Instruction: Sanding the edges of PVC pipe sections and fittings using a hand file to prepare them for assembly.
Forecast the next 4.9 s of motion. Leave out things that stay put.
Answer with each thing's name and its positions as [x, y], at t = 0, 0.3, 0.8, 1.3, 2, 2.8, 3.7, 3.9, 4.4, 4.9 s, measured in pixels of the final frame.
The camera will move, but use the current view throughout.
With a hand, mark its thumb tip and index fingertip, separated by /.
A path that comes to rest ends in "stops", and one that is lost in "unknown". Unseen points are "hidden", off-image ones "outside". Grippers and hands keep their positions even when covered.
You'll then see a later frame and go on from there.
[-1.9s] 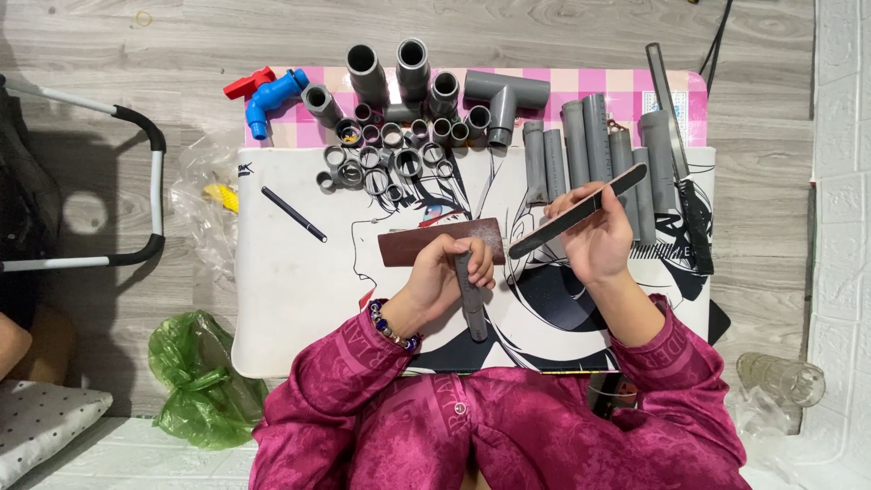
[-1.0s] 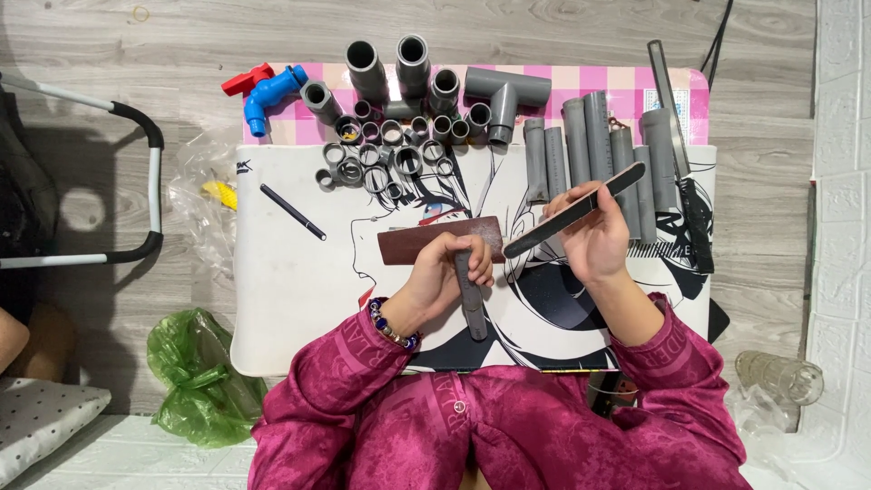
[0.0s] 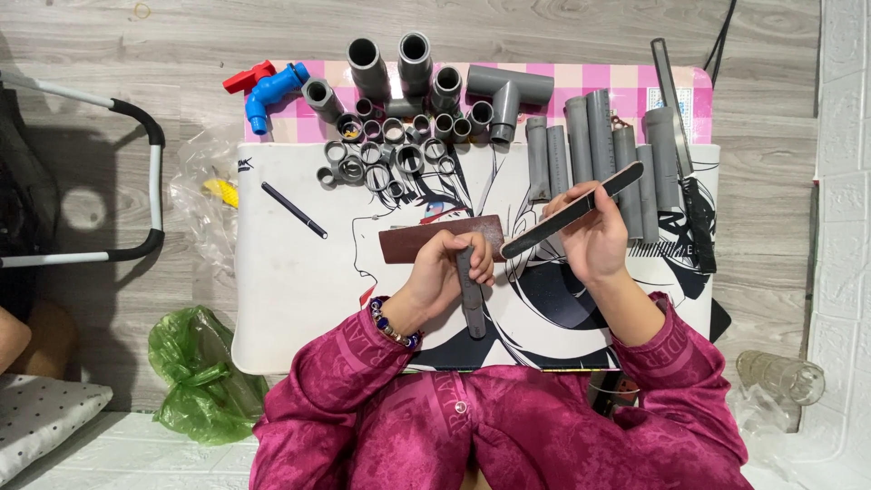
short gray PVC pipe section: [470, 293] [470, 293] [475, 291] [485, 287] [484, 284] [470, 284] [482, 271] [463, 268] [483, 290] [477, 286]
flat black hand file: [572, 210] [570, 210] [571, 204] [571, 229] [532, 278] [582, 239] [552, 294] [613, 291] [588, 239] [625, 223]
left hand: [461, 241]/[469, 260] [467, 242]/[468, 262] [458, 234]/[480, 257] [480, 242]/[501, 237] [498, 270]/[512, 237] [478, 239]/[490, 234] [498, 261]/[495, 243] [468, 230]/[471, 214] [488, 251]/[505, 240] [482, 244]/[498, 221]
right hand: [604, 188]/[574, 193] [604, 188]/[573, 192] [596, 190]/[579, 183] [568, 234]/[575, 227] [516, 289]/[510, 280] [529, 226]/[521, 215] [508, 256]/[503, 246] [567, 267]/[561, 245] [542, 237]/[517, 229] [586, 208]/[557, 199]

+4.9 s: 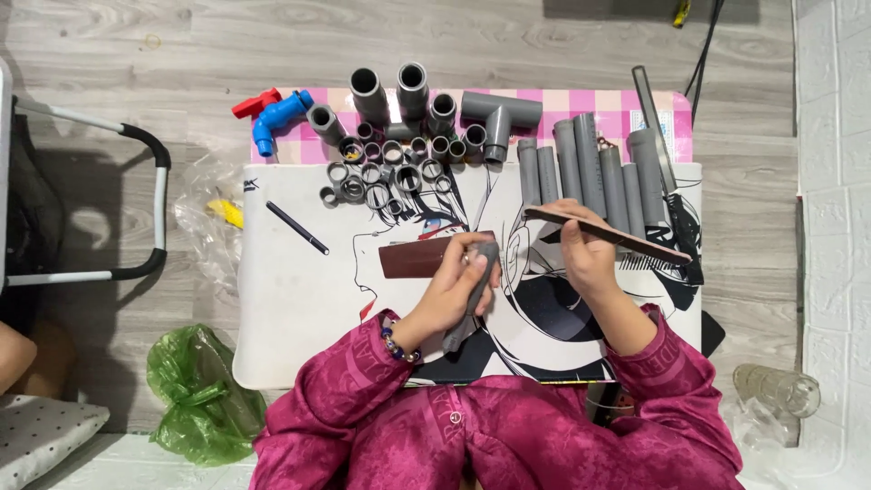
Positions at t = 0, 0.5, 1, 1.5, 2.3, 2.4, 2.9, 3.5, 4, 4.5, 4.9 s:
short gray PVC pipe section: [472, 297] [475, 298] [468, 297] [465, 317] stops
flat black hand file: [607, 234] [592, 235] [579, 241] [584, 238] [570, 224] stops
left hand: [476, 257]/[490, 235] [476, 259]/[497, 228] [469, 255]/[484, 235] [468, 247]/[481, 267] [464, 252]/[474, 266] [463, 253]/[475, 267] [457, 253]/[478, 263] [464, 253]/[482, 266] [468, 250]/[488, 260] [464, 248]/[486, 258] [469, 253]/[487, 260]
right hand: [570, 221]/[544, 214] [550, 229]/[527, 219] [532, 236]/[517, 229] [538, 233]/[521, 225] [529, 215]/[515, 209] [528, 216]/[513, 210] [526, 215]/[511, 210] [529, 221]/[513, 215] [523, 220]/[508, 214] [523, 217]/[510, 198] [521, 220]/[506, 204]

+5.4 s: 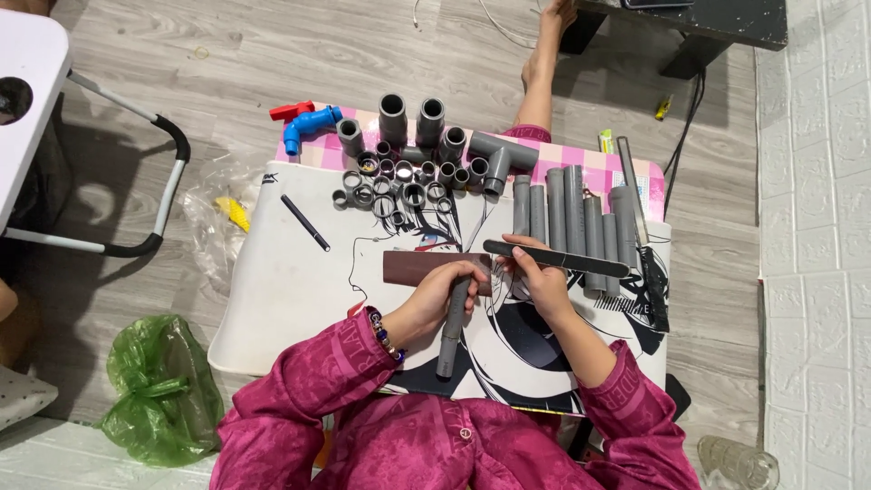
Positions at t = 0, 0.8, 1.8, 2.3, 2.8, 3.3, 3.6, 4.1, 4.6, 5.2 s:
short gray PVC pipe section: [452, 327] [454, 324] [454, 325] [453, 326] [452, 326] [461, 289] [461, 320] [458, 328] [452, 331] [446, 331]
flat black hand file: [555, 259] [557, 258] [558, 258] [533, 241] [473, 289] [279, 213] [338, 329] [376, 462] [424, 449] [440, 248]
right hand: [517, 248]/[506, 236] [518, 247]/[507, 235] [517, 248]/[505, 237] [550, 242]/[526, 275] [495, 307]/[487, 322] [360, 292]/[321, 262] [393, 369]/[367, 363] [413, 446]/[403, 455] [459, 425]/[447, 434] [480, 290]/[466, 287]

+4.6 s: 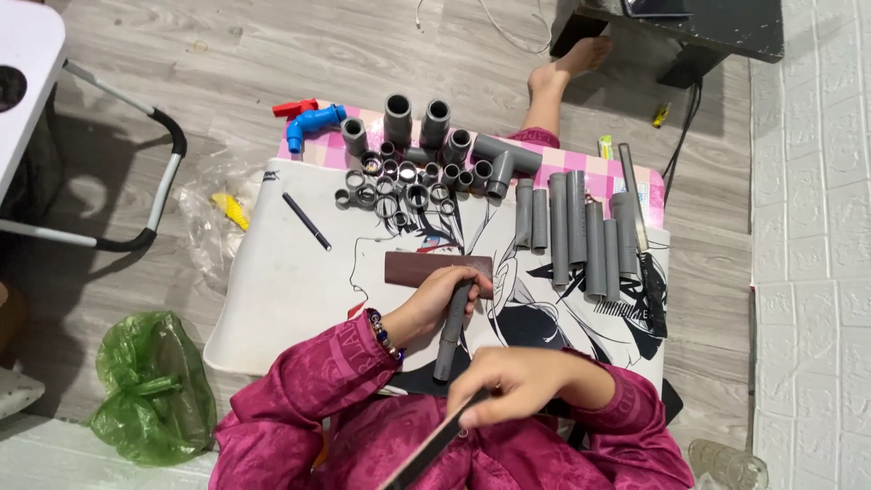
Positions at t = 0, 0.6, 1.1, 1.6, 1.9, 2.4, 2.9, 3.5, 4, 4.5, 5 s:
flat black hand file: [429, 448] [439, 247] [456, 248] [452, 249] [452, 249] [451, 248] [450, 246] [450, 248] [448, 247] [634, 262] [547, 332]
right hand: [463, 423]/[451, 433] [478, 290]/[464, 286] [474, 301]/[467, 294] [470, 305]/[466, 298] [471, 305]/[466, 297] [471, 303]/[465, 297] [472, 302]/[464, 296] [472, 302]/[465, 296] [472, 300]/[464, 293] [632, 253]/[589, 261] [490, 311]/[492, 314]

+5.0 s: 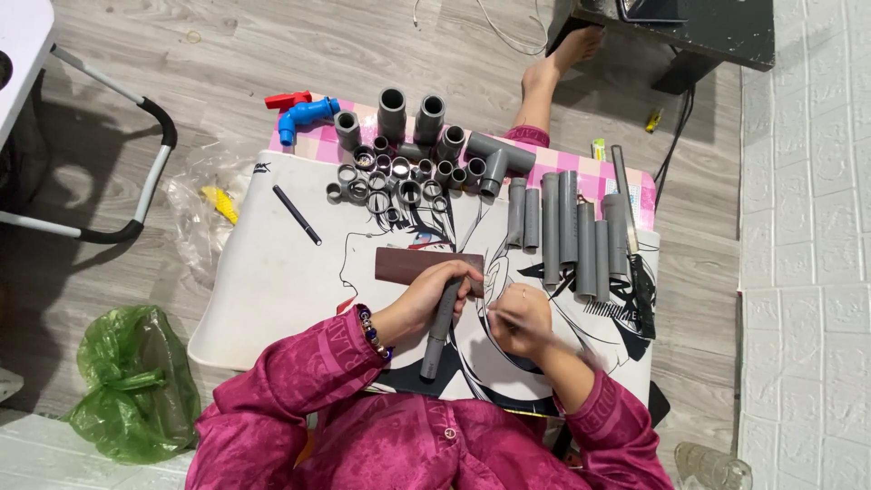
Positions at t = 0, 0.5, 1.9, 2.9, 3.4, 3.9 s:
short gray PVC pipe section: [440, 328] [442, 328] [445, 319] [514, 370] [462, 240] [296, 27]
flat black hand file: [544, 336] [529, 360] [317, 441] [541, 26] [612, 40] [312, 309]
left hand: [462, 268]/[476, 274] [464, 268]/[479, 275] [463, 274]/[479, 286] [598, 330]/[597, 324] [505, 167]/[510, 184] outside
right hand: [489, 312]/[490, 315] [471, 313]/[472, 315] [398, 397]/[387, 392] [555, 79]/[558, 88] [575, 103]/[564, 119] [336, 358]/[356, 368]

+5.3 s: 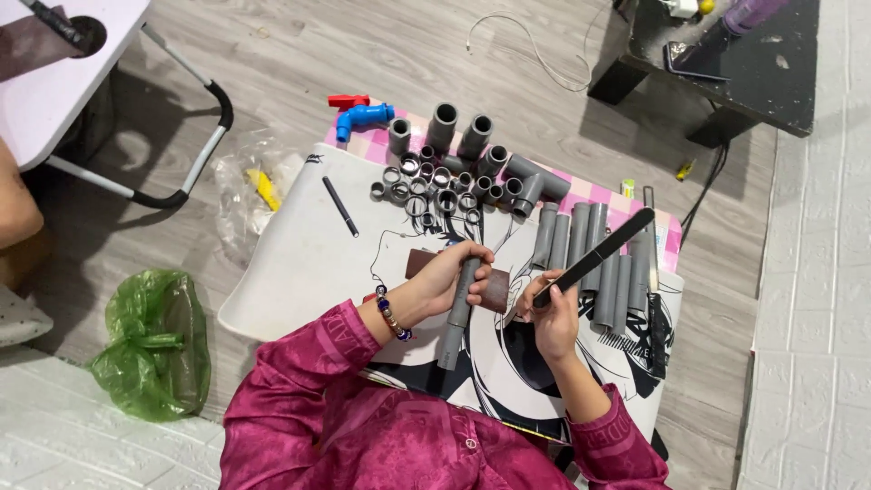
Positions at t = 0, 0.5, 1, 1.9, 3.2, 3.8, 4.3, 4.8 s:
short gray PVC pipe section: [459, 313] [443, 309] [446, 313] [458, 322] [485, 303] [487, 302] [490, 286] [495, 292]
flat black hand file: [593, 257] [575, 286] [558, 324] [536, 312] [568, 301] [590, 299] [548, 327] [535, 321]
left hand: [484, 249]/[491, 257] [457, 242]/[466, 249] [467, 256]/[477, 260] [482, 288]/[493, 256] [500, 292]/[507, 292] [500, 293]/[509, 287] [504, 290]/[510, 272] [506, 290]/[508, 268]
right hand: [558, 286]/[548, 272] [518, 301]/[517, 296] [514, 288]/[508, 278] [512, 284]/[516, 276] [534, 272]/[546, 276] [562, 262]/[571, 267] [518, 308]/[532, 264] [505, 298]/[518, 262]

